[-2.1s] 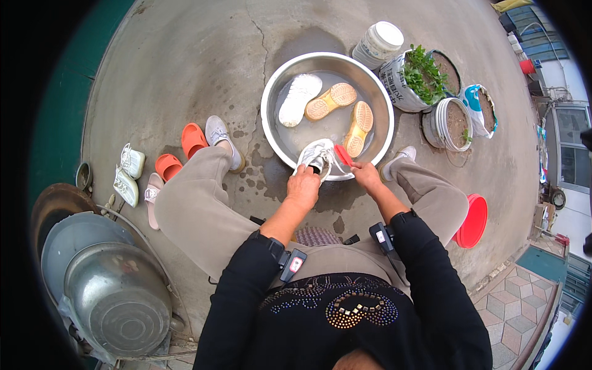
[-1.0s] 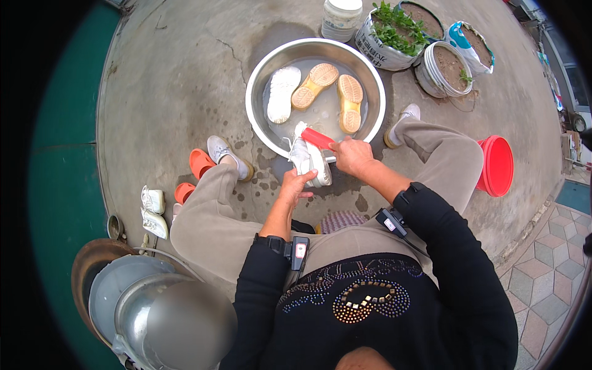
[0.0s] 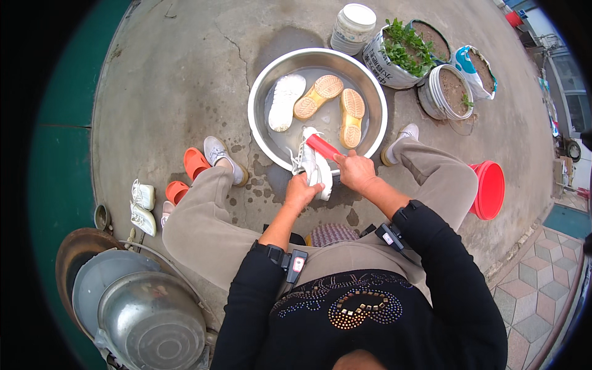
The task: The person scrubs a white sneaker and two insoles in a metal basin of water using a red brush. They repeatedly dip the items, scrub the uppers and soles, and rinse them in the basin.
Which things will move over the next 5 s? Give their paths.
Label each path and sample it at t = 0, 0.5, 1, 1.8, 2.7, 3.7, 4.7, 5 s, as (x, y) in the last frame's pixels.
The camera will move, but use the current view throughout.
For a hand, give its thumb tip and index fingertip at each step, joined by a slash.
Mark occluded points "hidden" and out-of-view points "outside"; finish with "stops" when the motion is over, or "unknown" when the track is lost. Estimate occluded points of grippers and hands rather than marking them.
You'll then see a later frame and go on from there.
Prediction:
white lace-up sneaker: (314, 165) (317, 129) (322, 128) (319, 134) (312, 141) (321, 169) (325, 172) (329, 173)
red scrub brush: (326, 149) (366, 82) (383, 61) (377, 60) (372, 61) (334, 165) (338, 175) (352, 154)
left hand: (322, 188)/(315, 182) (311, 160)/(311, 156) (319, 162)/(328, 137) (311, 154)/(314, 141) (312, 146)/(301, 143) (328, 187)/(321, 175) (325, 189)/(320, 179) (320, 194)/(324, 181)
right hand: (342, 167)/(339, 163) (386, 106)/(377, 97) (409, 94)/(399, 76) (404, 94)/(394, 76) (388, 88)/(381, 76) (347, 182)/(343, 174) (346, 193)/(345, 184) (354, 169)/(354, 163)

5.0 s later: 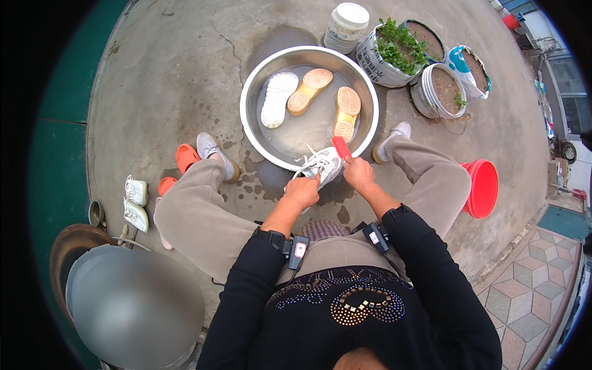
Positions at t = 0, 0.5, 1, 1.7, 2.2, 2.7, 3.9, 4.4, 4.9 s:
white lace-up sneaker: (319, 169) (313, 168) (312, 169) (312, 170) (312, 172) (307, 164) (307, 158) (305, 158) (301, 157)
red scrub brush: (343, 151) (327, 157) (331, 154) (320, 163) (341, 150) (316, 156) (310, 162) (340, 146) (320, 150)
left hand: (310, 190)/(314, 177) (319, 179)/(316, 168) (301, 166)/(307, 166) (307, 167)/(309, 167) (301, 162)/(315, 157) (299, 160)/(312, 155) (290, 162)/(307, 153) (288, 161)/(305, 151) (293, 156)/(300, 152)
right hand: (345, 165)/(345, 160) (338, 174)/(336, 166) (337, 171)/(337, 162) (334, 176)/(332, 169) (344, 165)/(343, 159) (328, 173)/(325, 165) (326, 177)/(323, 170) (344, 163)/(344, 156) (333, 168)/(331, 161)

